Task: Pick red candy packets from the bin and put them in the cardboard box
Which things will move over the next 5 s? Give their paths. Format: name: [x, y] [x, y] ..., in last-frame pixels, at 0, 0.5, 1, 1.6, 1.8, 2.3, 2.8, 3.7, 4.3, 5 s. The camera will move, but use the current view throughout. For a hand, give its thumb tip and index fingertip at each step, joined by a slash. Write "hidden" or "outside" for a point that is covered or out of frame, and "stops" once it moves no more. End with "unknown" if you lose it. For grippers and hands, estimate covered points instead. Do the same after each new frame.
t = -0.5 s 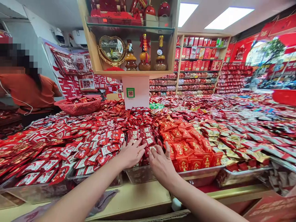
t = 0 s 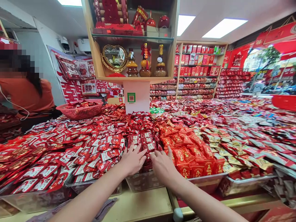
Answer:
left hand: [147, 157]/[147, 150] [148, 158]/[147, 150] [148, 159]/[148, 151] [137, 152]/[133, 144] [136, 155]/[132, 147] [138, 156]/[131, 149] [139, 155]/[131, 148] [126, 153]/[128, 151] [126, 155]/[126, 153] [136, 139]/[134, 142]
right hand: [154, 161]/[151, 160] [154, 150]/[152, 151] [149, 151]/[147, 149] [148, 153]/[146, 149] [147, 152]/[146, 150] [138, 159]/[136, 154] [141, 157]/[139, 152] [146, 154]/[144, 151] [139, 160]/[139, 159] [139, 163]/[141, 160]

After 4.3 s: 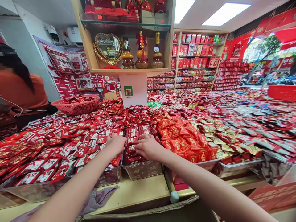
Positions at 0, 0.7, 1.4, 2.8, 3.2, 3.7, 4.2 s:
left hand: [125, 147]/[124, 145] [134, 132]/[132, 134] [129, 128]/[128, 131] [129, 153]/[129, 147] [133, 156]/[130, 152] [137, 148]/[136, 140] [137, 152]/[139, 143]
right hand: [136, 151]/[136, 150] [137, 154]/[139, 151] [141, 123]/[140, 125] [135, 140]/[136, 135] [133, 146]/[134, 143] [148, 144]/[144, 138] [147, 144]/[143, 141]

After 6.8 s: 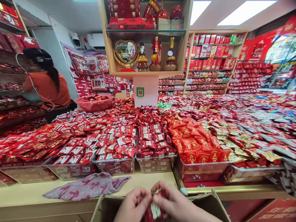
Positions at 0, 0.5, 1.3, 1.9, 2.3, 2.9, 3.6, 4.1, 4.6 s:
dark red candy packet with white characters: [154, 210] [160, 186] [150, 185] [148, 187] [147, 188] [154, 191] [149, 185] [153, 191] [150, 187]
left hand: [150, 185]/[151, 192] [149, 173]/[148, 168] [141, 178]/[144, 177] [145, 183]/[136, 170] [148, 185]/[143, 177] [153, 185]/[146, 175] [142, 178]/[136, 169] [145, 181]/[142, 173] [146, 179]/[139, 174]
right hand: [152, 196]/[155, 197] [163, 168]/[165, 179] [158, 184]/[152, 181] [155, 181]/[156, 188] [154, 188]/[156, 195] [158, 178]/[158, 185] [157, 178]/[157, 183] [156, 178]/[158, 188] [155, 180]/[154, 185]

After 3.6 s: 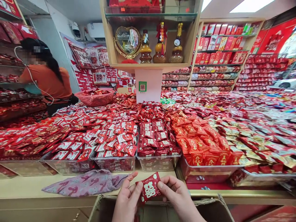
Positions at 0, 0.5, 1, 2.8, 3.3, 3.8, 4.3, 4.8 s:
dark red candy packet with white characters: [150, 188] [154, 196] [150, 191] hidden [154, 184] [154, 190] [142, 148] [153, 132]
left hand: [142, 181]/[136, 169] [146, 184]/[142, 173] [146, 182]/[139, 175] [131, 153]/[136, 143] [153, 180]/[151, 167] [154, 188]/[150, 175] [143, 149]/[140, 144] [155, 132]/[151, 128]

